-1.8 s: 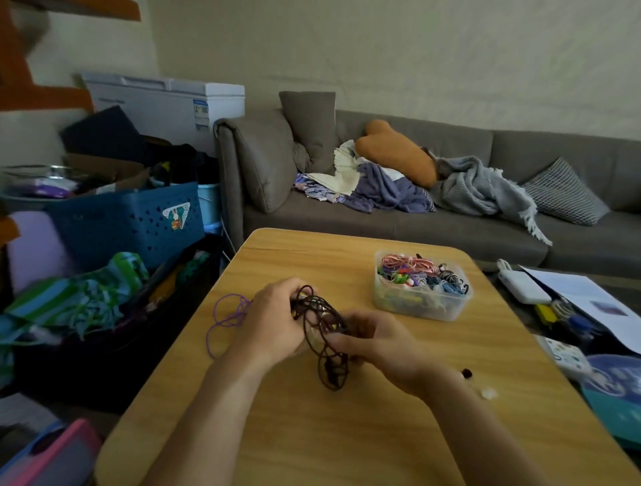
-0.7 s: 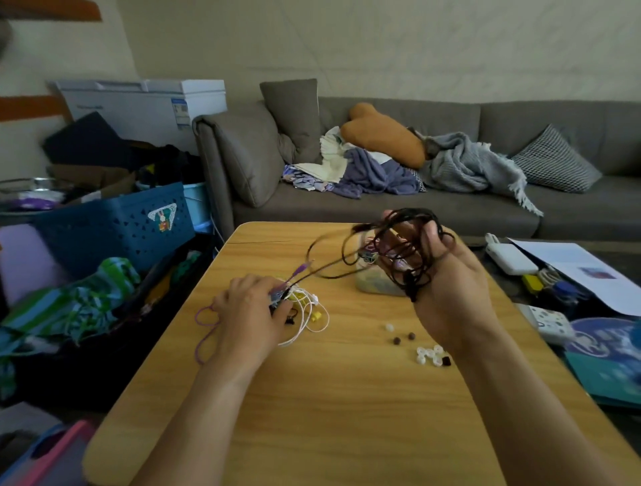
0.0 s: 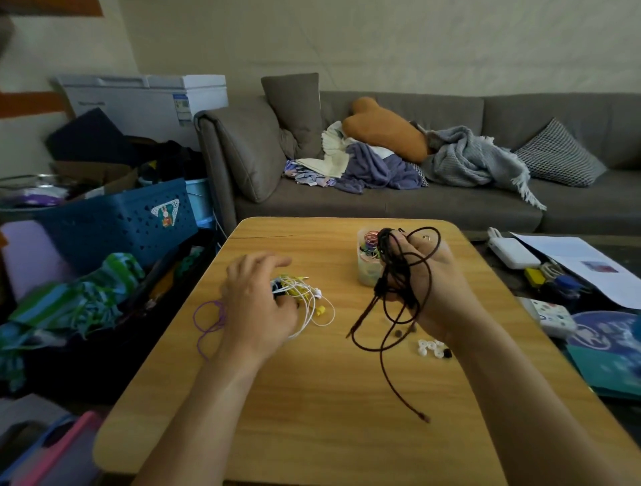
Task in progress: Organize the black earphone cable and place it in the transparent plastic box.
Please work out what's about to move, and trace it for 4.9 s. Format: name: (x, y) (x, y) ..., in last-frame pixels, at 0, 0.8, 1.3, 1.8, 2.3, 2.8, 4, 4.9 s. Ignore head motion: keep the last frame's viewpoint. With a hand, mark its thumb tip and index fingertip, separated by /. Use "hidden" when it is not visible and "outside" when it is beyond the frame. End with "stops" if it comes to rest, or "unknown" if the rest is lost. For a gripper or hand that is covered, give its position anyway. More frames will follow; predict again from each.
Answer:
black earphone cable: (399, 276) (365, 314) (351, 361) (362, 357) (343, 378) (344, 379) (350, 387) (344, 406)
left hand: (286, 295)/(292, 265) (312, 319)/(322, 330) (337, 326)/(337, 283) (361, 346)/(367, 333) (346, 308)/(322, 321) (368, 320)/(372, 307) (370, 321)/(379, 324) (382, 333)/(397, 351)
right hand: (389, 234)/(377, 245) (373, 298)/(364, 305) (346, 338)/(347, 345) (391, 343)/(374, 324) (390, 339)/(380, 314) (379, 317)/(374, 307) (433, 304)/(429, 296) (417, 324)/(413, 325)

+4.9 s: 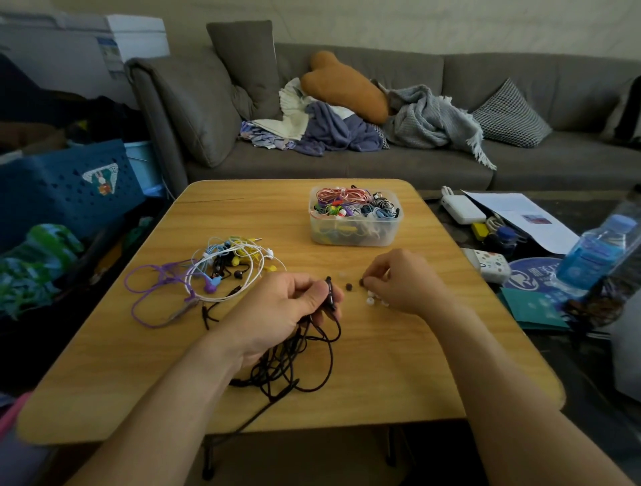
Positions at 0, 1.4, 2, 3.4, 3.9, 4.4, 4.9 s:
black earphone cable: (288, 356) (294, 341) (290, 346) (296, 346) (294, 352) (293, 349) (295, 343)
small dark ear tip: (363, 283) (343, 266) (334, 264) (332, 277) (313, 275) (316, 273) (318, 270)
left hand: (326, 284)/(341, 300) (323, 272)/(331, 263) (319, 264)/(318, 261) (323, 273)/(326, 272) (301, 270)/(309, 270) (326, 279)/(316, 264) (311, 269)/(316, 262)
right hand: (366, 277)/(364, 278) (349, 271)/(338, 257) (340, 270)/(330, 256) (339, 280)/(335, 267) (319, 276)/(319, 263) (321, 278)/(324, 264) (324, 268)/(324, 256)

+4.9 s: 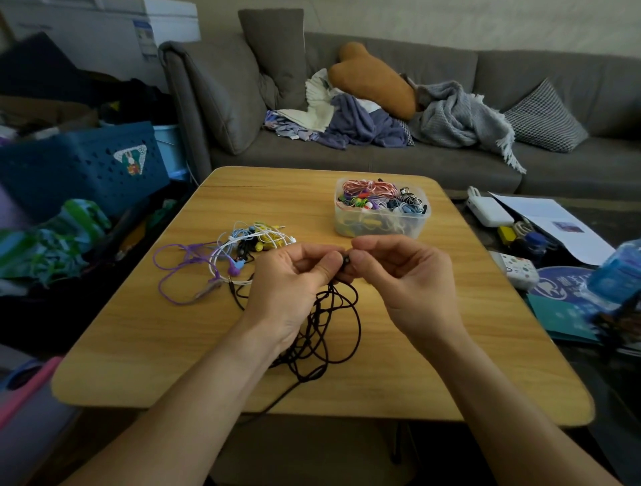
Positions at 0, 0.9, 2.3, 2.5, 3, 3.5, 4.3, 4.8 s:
black earphone cable: (319, 331) (321, 336) (325, 364) (325, 357) (321, 334) (320, 336) (319, 341) (311, 353)
left hand: (339, 258)/(345, 251) (351, 261)/(355, 258) (357, 321)/(360, 312) (353, 301)/(354, 302) (348, 266)/(350, 270) (351, 260)/(356, 249) (360, 282)/(347, 264) (348, 280)/(352, 270)
right hand: (353, 258)/(353, 245) (359, 265)/(359, 253) (366, 329)/(360, 308) (358, 329)/(357, 304) (360, 294)/(359, 270) (370, 277)/(353, 261) (368, 272)/(358, 265) (358, 306)/(355, 308)

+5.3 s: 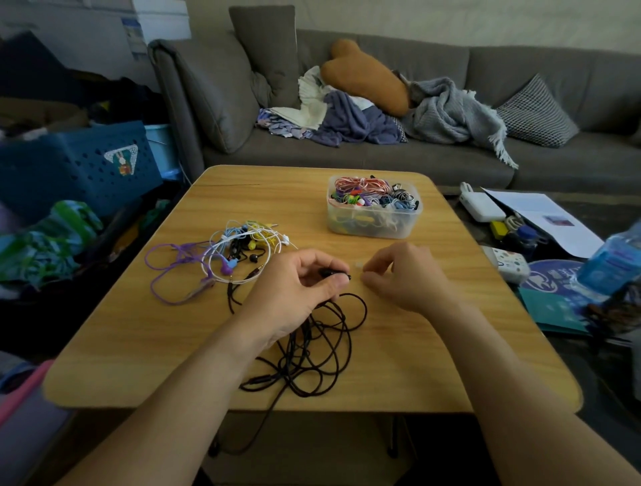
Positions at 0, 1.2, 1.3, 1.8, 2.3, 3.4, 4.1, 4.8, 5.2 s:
small dark ear tip: hidden (345, 273) (344, 274) (347, 282) (346, 284) (344, 297) (332, 267) (334, 270) (333, 275)
left hand: (344, 282)/(345, 271) (342, 285)/(341, 267) (342, 285)/(340, 267) (340, 292)/(339, 274) (339, 293)/(339, 275) (335, 304)/(342, 289) (328, 278)/(328, 260) (331, 280)/(327, 262) (331, 285)/(328, 269)
right hand: (366, 271)/(364, 270) (349, 286)/(350, 271) (351, 286)/(348, 271) (354, 288)/(345, 280) (352, 291)/(345, 287) (348, 306)/(346, 301) (337, 270)/(330, 261) (339, 282)/(337, 266) (337, 280)/(336, 269)

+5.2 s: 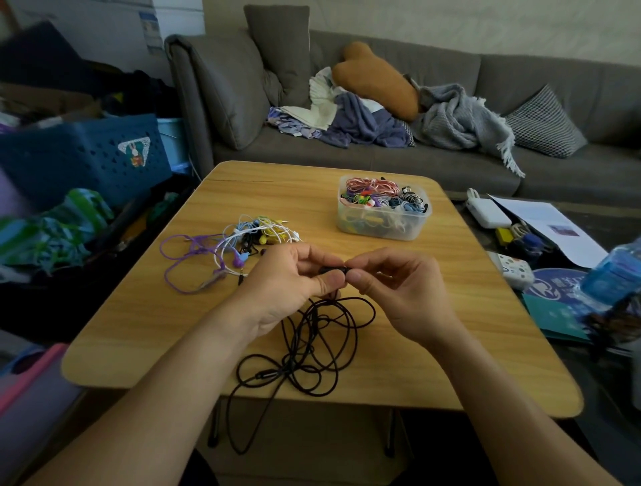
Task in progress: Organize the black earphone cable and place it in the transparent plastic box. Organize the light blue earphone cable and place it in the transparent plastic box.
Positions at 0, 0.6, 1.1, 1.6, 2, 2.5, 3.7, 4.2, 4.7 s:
black earphone cable: (312, 344) (309, 345) (290, 333) (310, 299) (346, 255) (370, 218) (380, 185) (373, 195) (367, 199)
tangle of white, yellow and black earphones: (257, 240) (257, 240) (257, 240) (257, 240) (257, 240) (257, 240) (257, 240) (257, 240) (271, 243)
left hand: (342, 281)/(340, 266) (341, 277)/(351, 252) (297, 257)/(303, 254) (292, 267)/(295, 272) (340, 252)/(322, 237) (304, 232)/(307, 240) (335, 204)/(336, 201) (317, 215)/(318, 215) (261, 237)/(247, 210)
right hand: (349, 276)/(348, 266) (355, 269)/(353, 259) (251, 377)/(307, 265) (312, 300)/(313, 285) (346, 255)/(344, 243) (383, 208)/(370, 192) (392, 178)/(380, 173) (370, 190)/(359, 179) (367, 193)/(365, 188)

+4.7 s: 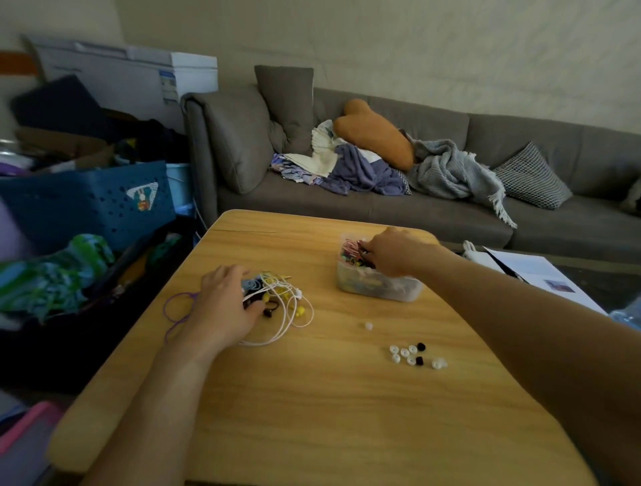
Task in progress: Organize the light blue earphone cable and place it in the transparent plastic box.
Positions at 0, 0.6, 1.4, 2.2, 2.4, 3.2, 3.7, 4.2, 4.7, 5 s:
black earphone cable: (369, 257) (390, 244) stops
light blue earphone cable: (250, 287) (245, 291) (255, 246) (326, 262) (331, 272) (320, 351) (354, 351) (351, 350) (350, 349) (365, 344)
purple earphone cable: (180, 311) (220, 342) (249, 291) (236, 267) (238, 284) stops
tangle of white, yellow and black earphones: (274, 306) (245, 323) (275, 307) stops
small translucent white ear tip: (413, 349) (413, 349) (413, 349) (413, 349) (413, 349) (413, 349) (413, 349) (413, 349) (402, 314) (378, 319)
left hand: (264, 297)/(251, 268) (237, 294)/(231, 290) (265, 276)/(247, 249) (245, 257)/(245, 253) (282, 259)/(297, 274) (321, 333)/(333, 337) (343, 350)/(349, 339) (344, 336)/(349, 335) (344, 326)/(351, 328) (368, 321)/(366, 323)
right hand: (368, 252)/(366, 245) (249, 294)/(238, 275) (265, 243)/(266, 225) (339, 261)/(338, 250) (342, 274)/(343, 261) (339, 339)/(340, 314) (349, 334)/(347, 336) (411, 332)/(409, 328) (404, 309)/(402, 307) (385, 328)/(383, 317)

